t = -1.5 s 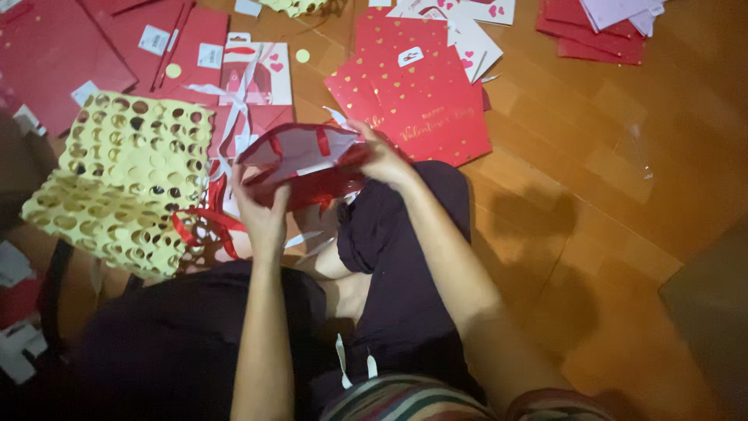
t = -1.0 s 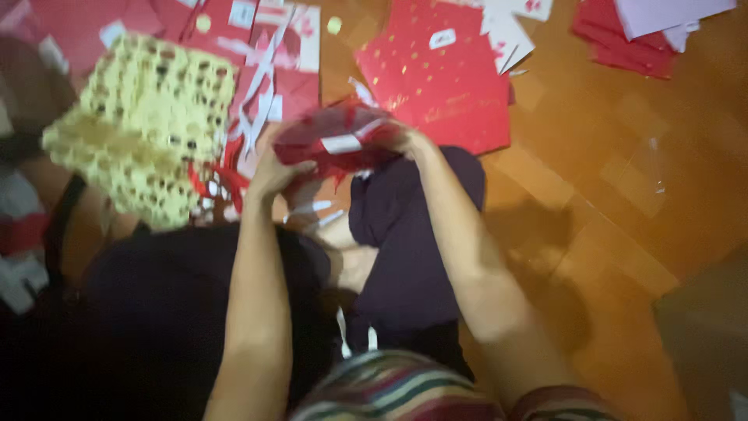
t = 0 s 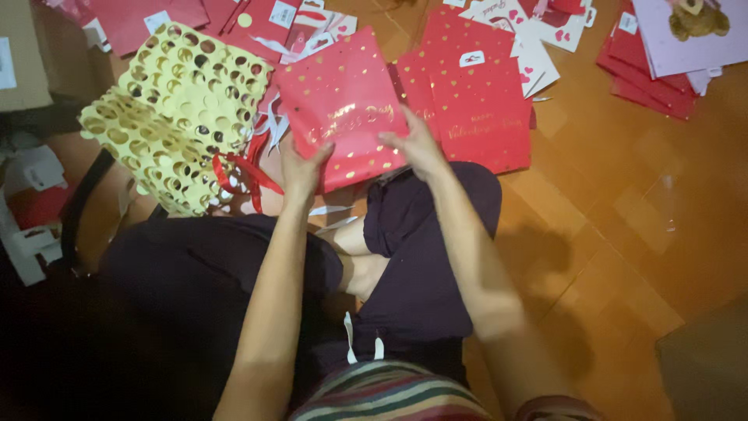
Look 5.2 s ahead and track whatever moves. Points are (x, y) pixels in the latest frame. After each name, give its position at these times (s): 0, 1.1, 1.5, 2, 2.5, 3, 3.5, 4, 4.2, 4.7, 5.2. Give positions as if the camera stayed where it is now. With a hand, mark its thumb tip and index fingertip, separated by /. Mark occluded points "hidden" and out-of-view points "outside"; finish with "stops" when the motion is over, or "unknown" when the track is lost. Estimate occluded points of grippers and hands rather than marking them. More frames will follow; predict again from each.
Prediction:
red Valentine's gift bag with gold hearts: (342, 111) (454, 73) stops
white and red 'Packed with Love' gift bag: (313, 41) (284, 35) (283, 37) (285, 56) (274, 64) (273, 102) (305, 120) (336, 149) (342, 140) (327, 159) (319, 159)
left hand: (334, 139)/(310, 112) (142, 273)/(143, 275) (140, 278)/(141, 278) (108, 269)/(109, 268) (300, 117)/(292, 101) (329, 122)/(294, 96) (290, 143)/(284, 117) (339, 179)/(344, 146) (326, 177)/(334, 146) (301, 168)/(311, 139) (287, 143)/(296, 116)
right hand: (377, 135)/(389, 101) (307, 122)/(300, 96) (311, 112)/(307, 93) outside (316, 48)/(332, 35) (331, 131)/(324, 113) (372, 139)/(393, 100) (343, 163)/(333, 137) (330, 149)/(321, 128) (315, 159)/(313, 149) (325, 183)/(320, 168)

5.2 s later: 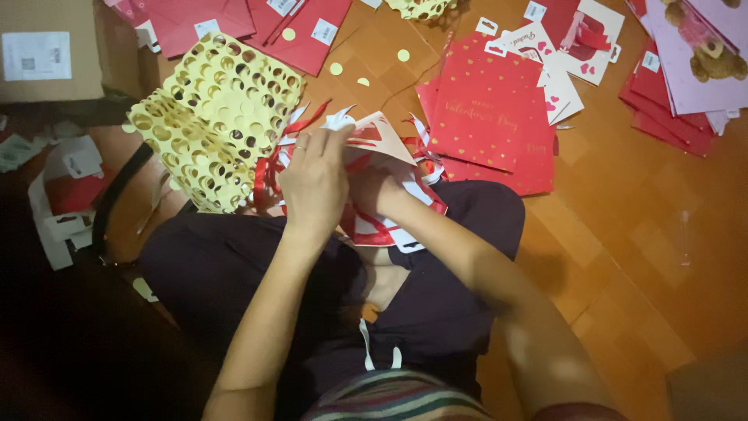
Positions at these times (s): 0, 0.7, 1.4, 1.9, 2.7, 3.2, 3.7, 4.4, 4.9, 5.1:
white and red 'Packed with Love' gift bag: (374, 178) (390, 177) (356, 139) (346, 171) (382, 158) (388, 158) (388, 145) (382, 116) (483, 99) (465, 110)
left hand: (334, 158)/(346, 133) (380, 230)/(390, 197) (294, 164)/(309, 123) (284, 172)/(296, 142) (350, 154)/(363, 143) (355, 153)/(356, 137) (367, 168)/(342, 101) (353, 138)/(340, 116) (459, 103)/(444, 80) (450, 102)/(442, 98)
right hand: (353, 196)/(350, 181) (432, 206)/(417, 203) (352, 181)/(350, 171) (403, 133)/(399, 126) (544, 203)/(555, 205) (363, 158)/(367, 155) (415, 161)/(420, 130) (405, 144)/(412, 124) (499, 120)/(517, 107) (491, 127)/(510, 109)

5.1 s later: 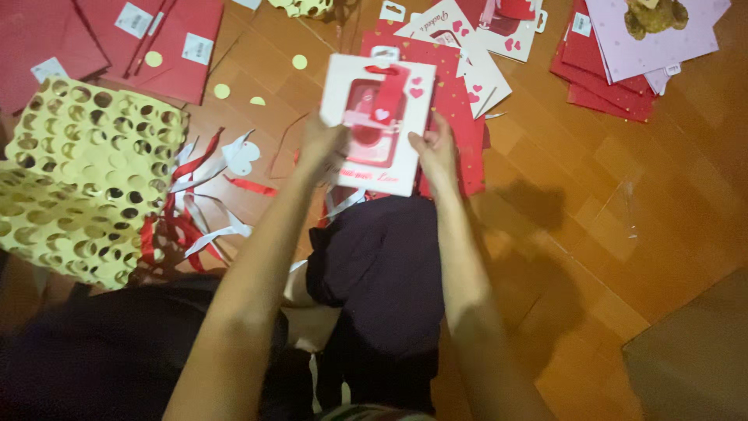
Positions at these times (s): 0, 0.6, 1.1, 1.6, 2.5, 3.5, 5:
white and red 'Packed with Love' gift bag: (374, 123) (427, 136) (430, 122) (412, 103) (398, 127) (435, 158) (432, 137)
stack of folded gift bags: hidden hidden hidden hidden hidden (437, 140) (434, 115)
left hand: (353, 118)/(345, 113) (398, 150)/(387, 137) (399, 154)/(378, 124) (381, 114)/(358, 78) (361, 136)/(331, 106) (403, 179)/(342, 111) (406, 127)/(392, 102)
right hand: (407, 137)/(427, 112) (466, 140)/(473, 130) (460, 146)/(482, 131) (432, 141)/(455, 124) (423, 137)/(427, 127) (450, 182)/(546, 152) (465, 111)/(494, 61)

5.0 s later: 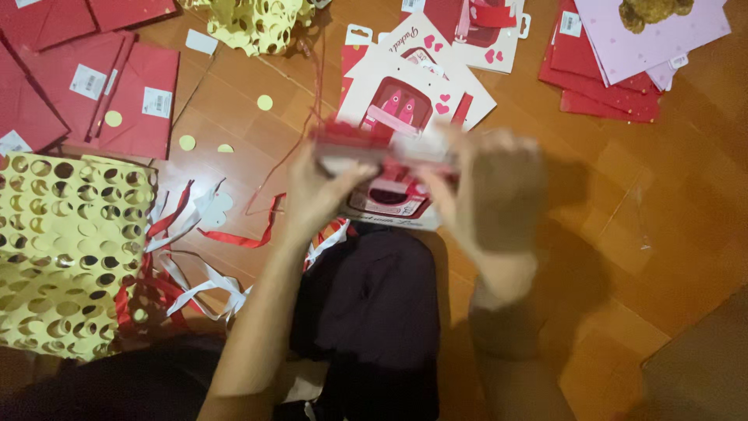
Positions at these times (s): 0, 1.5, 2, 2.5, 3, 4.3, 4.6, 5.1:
red Valentine's gift bag with gold hearts: (359, 90) (359, 90) (359, 90) (359, 90) (359, 90) (497, 92) (407, 171) hidden
white and red 'Packed with Love' gift bag: (388, 187) (365, 212) (390, 195) (411, 142) hidden hidden hidden hidden
white and red 'Packed with Love' gift bag: (435, 68) (435, 68) (435, 68) (434, 51) hidden hidden hidden hidden
stack of folded gift bags: (388, 164) (365, 202) (394, 177) (411, 133) (386, 209) (360, 245) (367, 233) (349, 249)
red Valentine's gift bag with gold hearts: hidden hidden hidden hidden (417, 109) (417, 109) (417, 109) (424, 125)
left hand: (365, 172)/(349, 145) (356, 233)/(282, 145) (359, 182)/(352, 170) (380, 102)/(377, 94) (402, 242)/(418, 233) (300, 256)/(299, 227) (308, 227)/(299, 206) (283, 244)/(278, 229)
right hand: (414, 166)/(435, 116) (402, 225)/(404, 180) (507, 75)/(484, 56) (470, 97)/(480, 75) (452, 175)/(438, 146) (500, 108)/(498, 85) (473, 249)/(441, 226) (423, 113)/(479, 81)

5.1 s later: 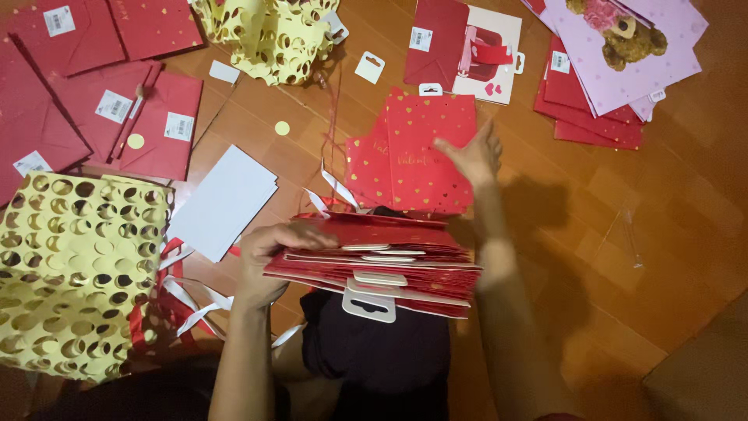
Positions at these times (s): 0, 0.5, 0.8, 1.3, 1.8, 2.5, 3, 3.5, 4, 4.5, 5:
stack of folded gift bags: (374, 267) (366, 255) (324, 257) (271, 248) (256, 245) (264, 271) (305, 336) (230, 275) (232, 258) (240, 258) (239, 265)
red Valentine's gift bag with gold hearts: (368, 170) (368, 170) (368, 170) (368, 170) (383, 189) (285, 212) hidden hidden hidden hidden hidden
red gift bag with white ribbon handles and heart tag: hidden hidden (441, 198) (441, 198) (441, 198) (441, 198) (403, 180) (411, 172) (307, 187) (225, 253) hidden
left hand: (313, 262)/(307, 249) (308, 254)/(300, 242) (262, 263)/(253, 251) (252, 286)/(186, 228) (220, 268)/(215, 249) (229, 281)/(206, 252) (240, 341)/(236, 331) (286, 261)/(286, 263) (281, 245)/(283, 231) (285, 256)/(284, 249) (281, 247)/(277, 222)
right hand: (429, 141)/(481, 113) (472, 149)/(475, 149) (435, 260)/(392, 213) (322, 253)/(330, 216) (407, 166)/(418, 150) (375, 217)/(376, 205) (424, 197)/(474, 172) (457, 171)/(510, 150) (421, 178)/(427, 163) (294, 206)/(280, 199) (377, 176)/(375, 135)

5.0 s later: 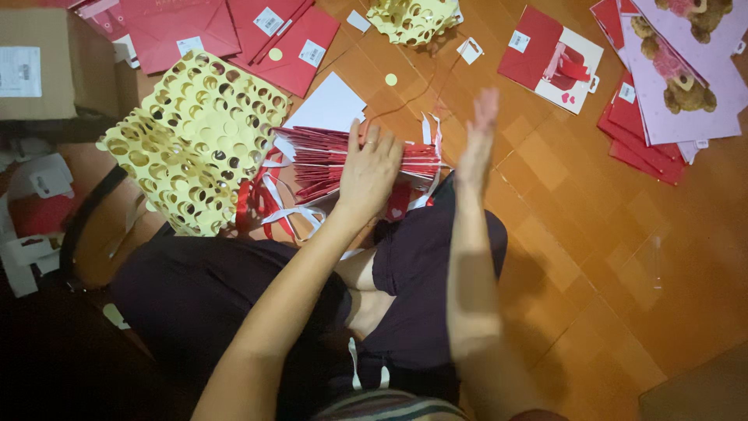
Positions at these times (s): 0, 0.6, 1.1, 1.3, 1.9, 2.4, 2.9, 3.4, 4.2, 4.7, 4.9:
stack of folded gift bags: (356, 164) (344, 159) (347, 158) (349, 157) (356, 164) (337, 153) (334, 156) (330, 170) stops
red gift bag with white ribbon handles and heart tag: hidden hidden hidden hidden hidden (331, 153) (331, 149) (332, 154) (327, 153) (315, 156) (315, 167)
left hand: (391, 160)/(395, 138) (395, 156)/(397, 123) (298, 109)/(276, 90) (321, 133)/(288, 97) (335, 162)/(338, 155) (335, 206)/(335, 180) (371, 178)/(366, 164) (372, 170)/(360, 139) (352, 160)/(347, 135) (371, 178)/(367, 144) (385, 190)/(381, 159)
right hand: (490, 119)/(488, 93) (371, 157)/(393, 112) (352, 195)/(372, 120) (363, 183)/(371, 120) (390, 170)/(379, 156) (352, 202)/(342, 169) (387, 149)/(389, 131) (375, 164)/(362, 159) (350, 176)/(347, 156) (369, 160)/(367, 153) (365, 137)/(360, 121)

